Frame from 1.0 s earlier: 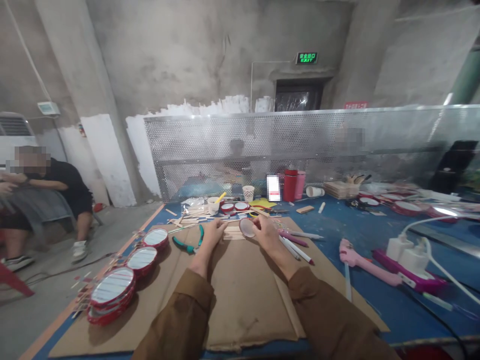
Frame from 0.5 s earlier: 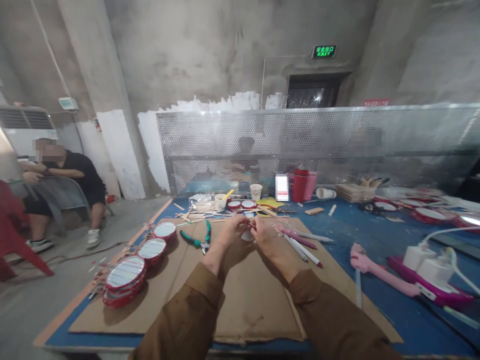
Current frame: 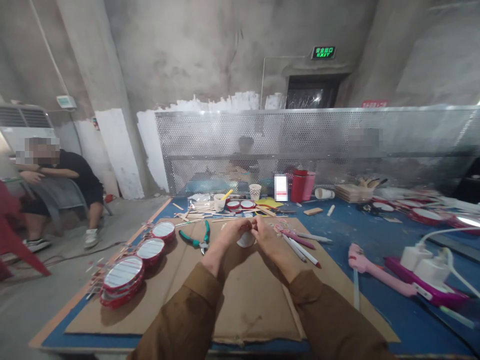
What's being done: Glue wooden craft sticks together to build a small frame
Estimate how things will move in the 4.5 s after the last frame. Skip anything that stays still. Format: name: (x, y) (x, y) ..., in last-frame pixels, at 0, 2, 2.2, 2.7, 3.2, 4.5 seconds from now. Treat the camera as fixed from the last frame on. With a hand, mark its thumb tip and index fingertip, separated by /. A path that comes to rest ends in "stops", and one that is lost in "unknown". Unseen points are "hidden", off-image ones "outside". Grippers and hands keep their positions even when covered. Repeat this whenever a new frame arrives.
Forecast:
small round red-rimmed white disc: (245, 238) (251, 248) (253, 248) (254, 244) (252, 244) (246, 235)
wooden craft stick: hidden hidden (250, 233) (251, 231) (250, 230) (246, 225)
right hand: (253, 230)/(252, 225) (256, 237)/(252, 235) (258, 237)/(255, 237) (259, 233)/(257, 235) (256, 233)/(255, 234) (254, 231)/(252, 227)

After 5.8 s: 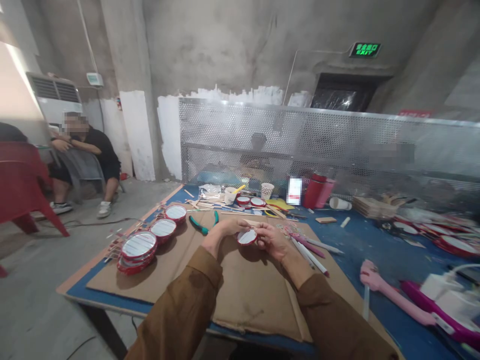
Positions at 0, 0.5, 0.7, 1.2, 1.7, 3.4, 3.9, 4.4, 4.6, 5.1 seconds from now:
left hand: (251, 232)/(250, 235) (251, 231)/(251, 235) (251, 232)/(252, 234) (248, 232)/(251, 235) (247, 236)/(246, 238) (247, 237)/(243, 237) (246, 237)/(243, 238) (246, 237)/(243, 239) (246, 237)/(243, 239) (246, 223)/(246, 227)

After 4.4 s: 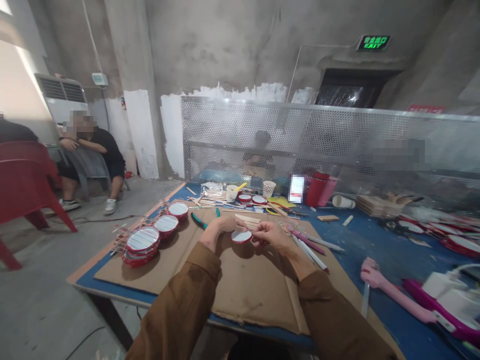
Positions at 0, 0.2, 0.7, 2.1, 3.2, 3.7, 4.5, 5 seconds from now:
small round red-rimmed white disc: (241, 236) (241, 237) (248, 229) (248, 227) (247, 224) (248, 224) (258, 216) (257, 217)
left hand: (247, 234)/(244, 235) (247, 234)/(244, 236) (246, 220)/(247, 224) (252, 222)/(253, 222) (250, 214)/(249, 214) (248, 212)/(247, 209) (255, 225)/(252, 226) (253, 225)/(250, 225)
right hand: (249, 234)/(255, 234) (251, 235)/(255, 235) (255, 225)/(256, 231) (253, 225)/(255, 228) (252, 225)/(251, 225) (254, 226)/(254, 226) (260, 219)/(264, 221) (257, 222)/(260, 220)

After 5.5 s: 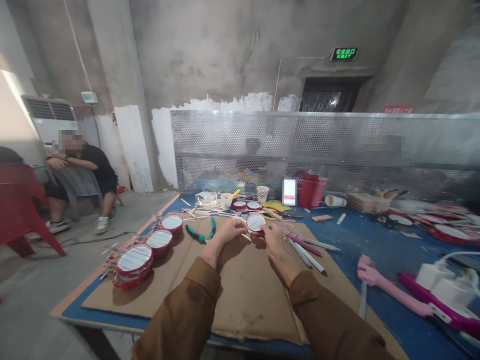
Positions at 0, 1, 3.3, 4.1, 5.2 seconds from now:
small round red-rimmed white disc: (256, 223) (257, 221) (252, 253) (253, 262) (253, 262)
left hand: (250, 232)/(247, 232) (252, 225)/(249, 231) (251, 238)/(247, 243) (233, 226)/(237, 221) unknown
right hand: (257, 225)/(258, 223) (260, 223)/(263, 224) (253, 243)/(251, 243) (250, 239)/(249, 240) (259, 239)/(259, 241)

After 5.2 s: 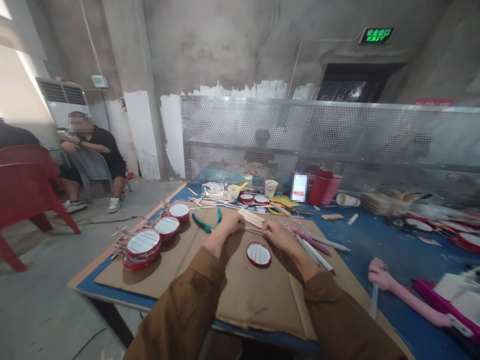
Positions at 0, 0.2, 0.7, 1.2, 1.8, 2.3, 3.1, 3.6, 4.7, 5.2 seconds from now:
right hand: (265, 233)/(264, 235) (272, 230)/(272, 233) (268, 225)/(264, 228) (264, 232)/(263, 237) (262, 236)/(265, 241) (261, 236)/(265, 241) (262, 240)/(263, 240) (262, 234)/(262, 235) (252, 220)/(251, 220) (253, 225)/(249, 221)

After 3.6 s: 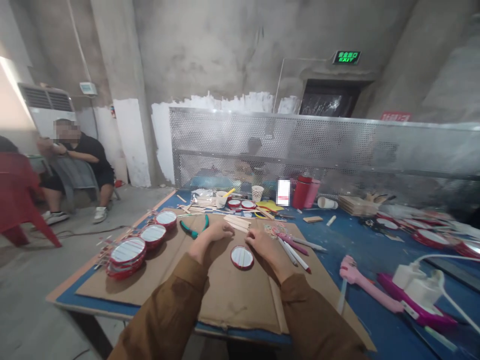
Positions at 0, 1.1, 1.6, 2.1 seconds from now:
left hand: (231, 235)/(234, 236) (227, 227)/(233, 217) (228, 228)/(232, 225) (228, 227)/(231, 225)
right hand: (248, 238)/(247, 239) (239, 225)/(238, 225) (239, 230)/(236, 225) (242, 231)/(242, 229)

